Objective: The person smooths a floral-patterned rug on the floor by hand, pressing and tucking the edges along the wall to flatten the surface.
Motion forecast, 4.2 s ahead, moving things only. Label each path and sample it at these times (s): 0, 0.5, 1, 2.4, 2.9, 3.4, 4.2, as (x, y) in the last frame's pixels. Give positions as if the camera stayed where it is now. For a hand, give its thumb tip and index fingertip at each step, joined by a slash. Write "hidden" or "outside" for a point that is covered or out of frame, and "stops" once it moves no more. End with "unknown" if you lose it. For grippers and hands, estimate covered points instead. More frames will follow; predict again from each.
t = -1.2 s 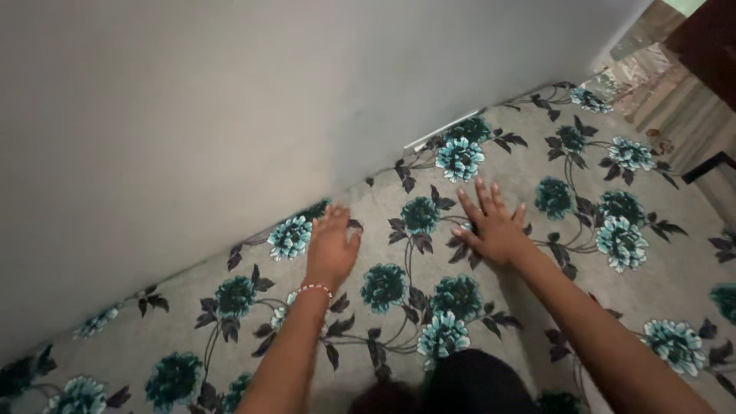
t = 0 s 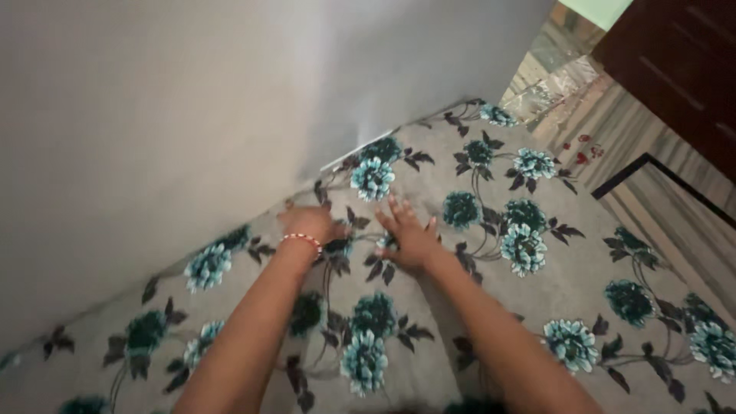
grey floral-patterned rug: (385, 305) (406, 283) (419, 239) (423, 203) (416, 208) (455, 176) (436, 188)
left hand: (349, 233)/(324, 213) (421, 168)/(393, 139) (411, 148)/(393, 132) (404, 160)/(407, 136) (403, 167)/(405, 142) (405, 161)/(405, 137) (422, 179)/(388, 157)
right hand: (376, 257)/(375, 212) (376, 253)/(384, 214) (426, 150)/(432, 132) (466, 111)/(464, 97) (482, 100)/(484, 88) (474, 110)/(478, 94) (470, 113)/(479, 94)

